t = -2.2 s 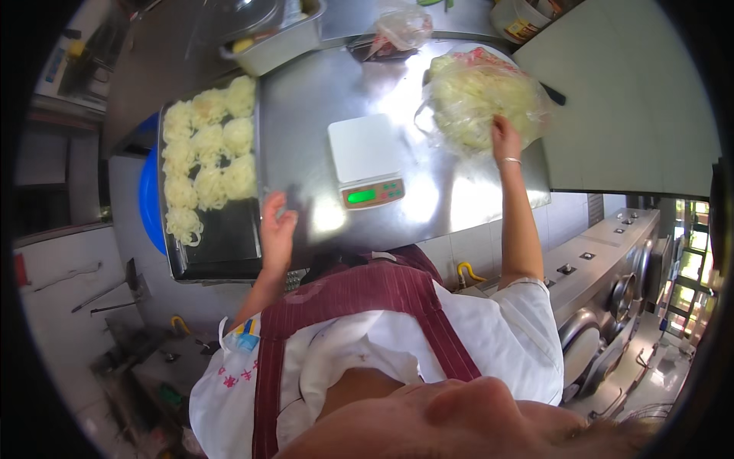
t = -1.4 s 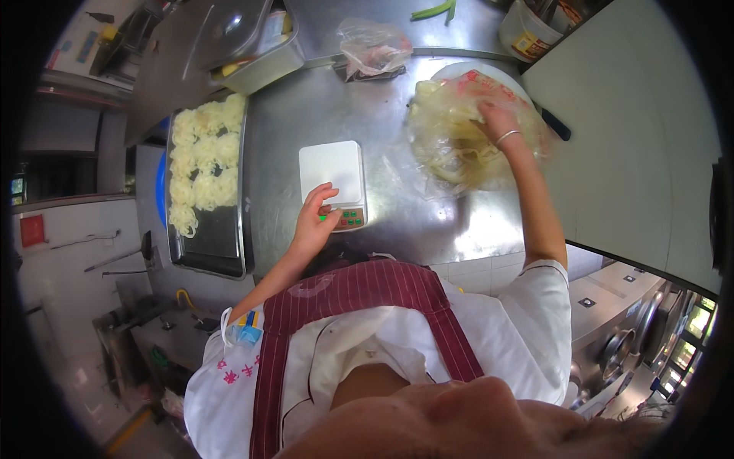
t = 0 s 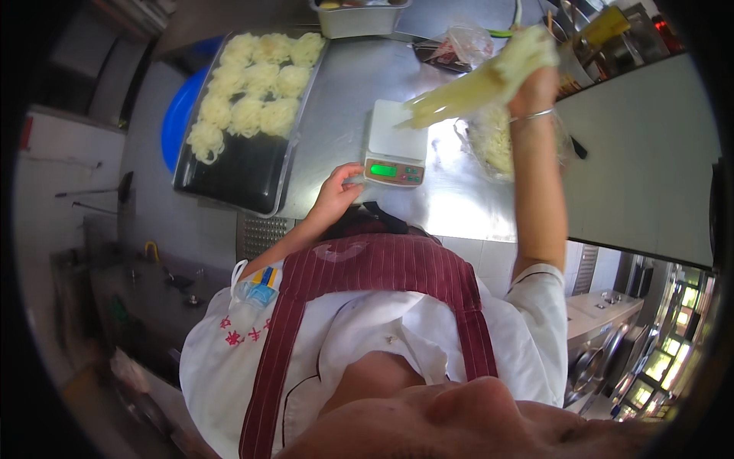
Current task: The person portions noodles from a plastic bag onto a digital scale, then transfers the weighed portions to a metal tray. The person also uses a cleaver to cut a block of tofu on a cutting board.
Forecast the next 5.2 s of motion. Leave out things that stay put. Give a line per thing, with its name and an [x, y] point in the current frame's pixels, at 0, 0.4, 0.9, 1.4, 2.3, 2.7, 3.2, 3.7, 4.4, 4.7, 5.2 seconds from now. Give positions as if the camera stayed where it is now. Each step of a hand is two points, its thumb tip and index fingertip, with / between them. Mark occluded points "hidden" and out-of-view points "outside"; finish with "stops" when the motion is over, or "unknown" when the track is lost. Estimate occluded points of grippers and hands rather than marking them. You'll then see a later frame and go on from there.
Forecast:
portion of pale noodles: [487, 83] [415, 120] [395, 131] [405, 132] [405, 132] [405, 132] [405, 132] [405, 132] [405, 132] [405, 132] [410, 139]
small clump of noodle strands: hidden hidden hidden hidden hidden [551, 135] [490, 103] [407, 130] hidden hidden hidden
left hand: [361, 187]/[362, 171] [346, 195]/[346, 177] [336, 184]/[330, 162] [334, 199]/[332, 170] [330, 202]/[328, 169] [330, 202]/[328, 169] [334, 200]/[331, 170] [335, 201]/[332, 169] [334, 200]/[331, 170] [337, 187]/[332, 159] [400, 148]/[409, 119]
right hand: [544, 39]/[523, 27] [424, 104]/[425, 99] [415, 131]/[411, 123] [433, 136]/[431, 120] [510, 159]/[512, 153] [562, 134]/[558, 127] [506, 96]/[498, 87] [427, 132]/[423, 121] [449, 148]/[447, 135] [445, 156]/[443, 134] [430, 142]/[419, 121]

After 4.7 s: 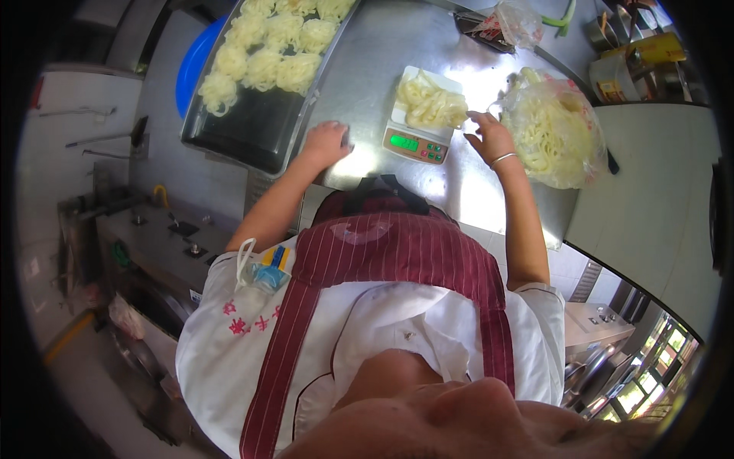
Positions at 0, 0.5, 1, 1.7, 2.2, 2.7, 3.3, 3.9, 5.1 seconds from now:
portion of pale noodles: [431, 102] [434, 112] [416, 84] [261, 93] [255, 100] [248, 100] stops
left hand: [349, 152]/[347, 122] [422, 119]/[436, 91] [416, 87]/[411, 69] [256, 100]/[249, 88] [254, 118]/[237, 103] [259, 121]/[241, 111] [254, 116]/[238, 101] [513, 109]/[515, 102] [569, 117]/[568, 102]
right hand: [469, 136]/[470, 113] [455, 118]/[447, 93] [421, 96]/[416, 72] [271, 100]/[279, 84] [265, 104]/[274, 89] [262, 97]/[254, 83] [408, 88]/[402, 70] [588, 155]/[592, 144] [633, 141]/[640, 130]

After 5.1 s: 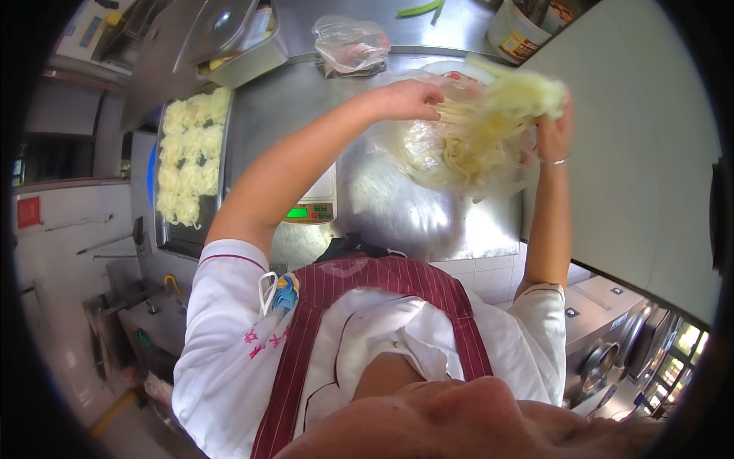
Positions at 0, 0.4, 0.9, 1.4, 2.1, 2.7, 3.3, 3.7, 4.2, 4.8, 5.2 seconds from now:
portion of pale noodles: [518, 101] [560, 80] [493, 95] [312, 105] [307, 160] [314, 153] [314, 153] [314, 153] [325, 153] [319, 157] [315, 158]
left hand: [438, 117]/[441, 96] [509, 102]/[508, 81] [481, 87]/[494, 74] [282, 102]/[286, 73] [289, 183]/[287, 159] [281, 217]/[276, 194] unknown
right hand: [535, 99]/[540, 79] [574, 86]/[570, 63] [478, 125]/[510, 85] [322, 122]/[324, 102] [323, 154]/[321, 131] [350, 160]/[350, 151] [347, 146]/[346, 130] [361, 145]/[360, 126] [347, 156]/[343, 123] [329, 169]/[334, 160] [327, 178]/[335, 160]

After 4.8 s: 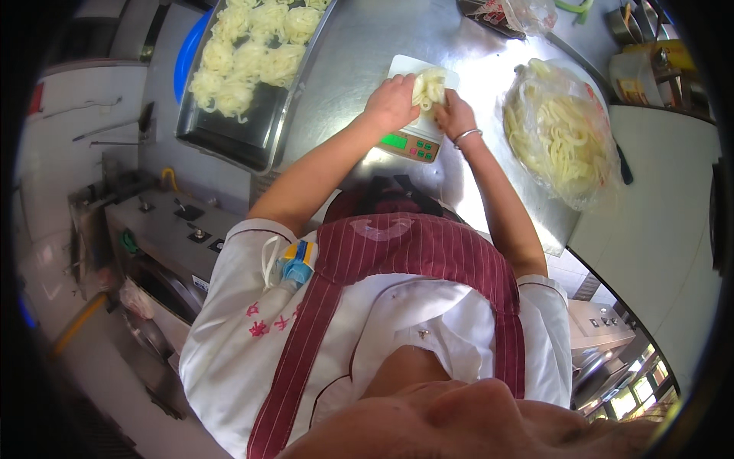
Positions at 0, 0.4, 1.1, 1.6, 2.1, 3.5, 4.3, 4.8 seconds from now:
portion of pale noodles: [429, 88] [426, 87] [420, 91] [420, 91] [410, 90] [422, 95] [431, 96] [422, 97]
few pale noodle strands: hidden hidden hidden hidden hidden [439, 75] [571, 30] [582, 182]
left hand: [416, 108]/[412, 76] [417, 109]/[404, 72] [343, 137]/[340, 108] [343, 135]/[339, 107] [346, 123]/[343, 102] [409, 106]/[408, 77] [408, 104]/[407, 79] [356, 107]/[347, 83]
right hand: [436, 105]/[442, 98] [433, 114]/[444, 99] [462, 139]/[464, 128] [446, 126]/[446, 113] [417, 100]/[418, 95] [437, 74]/[434, 75] [666, 49]/[640, 8] [622, 156]/[624, 139]

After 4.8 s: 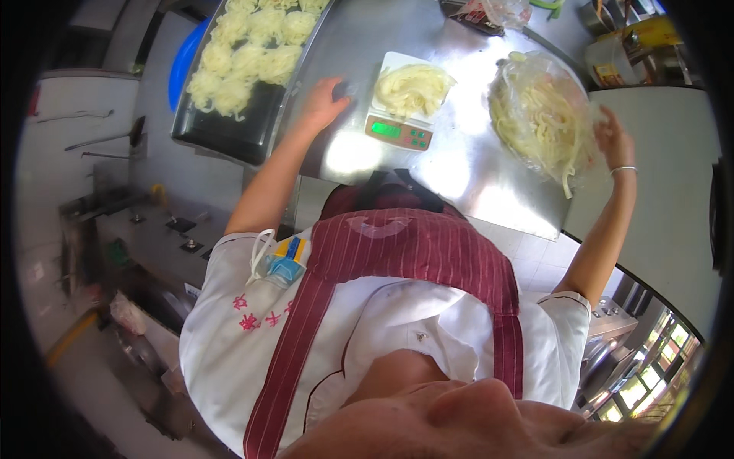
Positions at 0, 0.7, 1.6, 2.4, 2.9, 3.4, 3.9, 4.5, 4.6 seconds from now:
long pale noodle strand: hidden hidden hidden [581, 139] [596, 125] [597, 135] [593, 113] hidden hidden
left hand: [349, 103]/[339, 81] [333, 145]/[330, 112] [331, 144]/[328, 111] [331, 145]/[327, 111] [328, 144]/[325, 110] [329, 145]/[326, 112] [334, 145]/[331, 110] unknown
right hand: [602, 124]/[602, 109] [532, 131]/[532, 118] [543, 148]/[548, 145] [588, 141]/[586, 142] [617, 132]/[612, 124] [618, 127]/[614, 129] [613, 98]/[603, 86] [454, 101]/[449, 85] [462, 106]/[458, 91]

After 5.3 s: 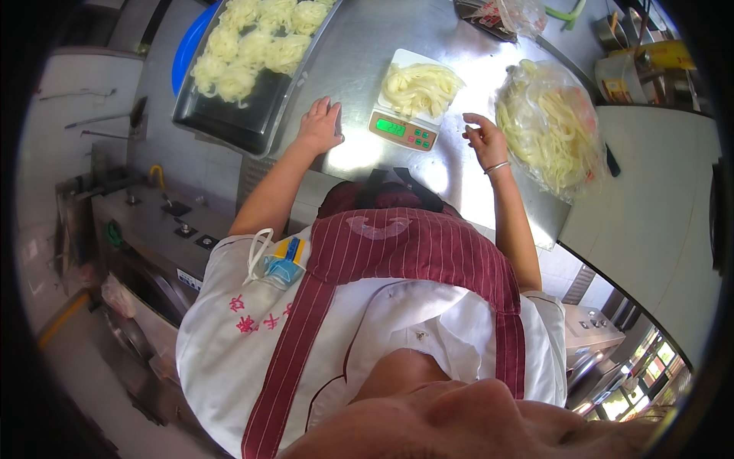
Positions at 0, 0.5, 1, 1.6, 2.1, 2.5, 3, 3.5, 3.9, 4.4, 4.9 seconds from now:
portion of pale noodles: [421, 90] [426, 88] [394, 66] [274, 96] [280, 91] [281, 97] [276, 92] [271, 88] [273, 85] [273, 85] hidden
left hand: [339, 138]/[337, 103] [414, 110]/[420, 69] [396, 68]/[390, 51] [276, 95]/[275, 79] [288, 108]/[285, 95] [281, 137]/[282, 141] [281, 136]/[290, 125] [282, 128]/[287, 120] [279, 117]/[285, 100] [513, 137]/[536, 132] [522, 88]/[516, 88]
right hand: [466, 130]/[465, 117] [436, 106]/[437, 67] [402, 68]/[396, 51] [284, 88]/[287, 73] [296, 93]/[292, 77] [297, 93]/[293, 72] [295, 83]/[293, 72] [305, 96]/[304, 83] [417, 136]/[423, 116] [558, 145]/[562, 136] [538, 105]/[543, 93]

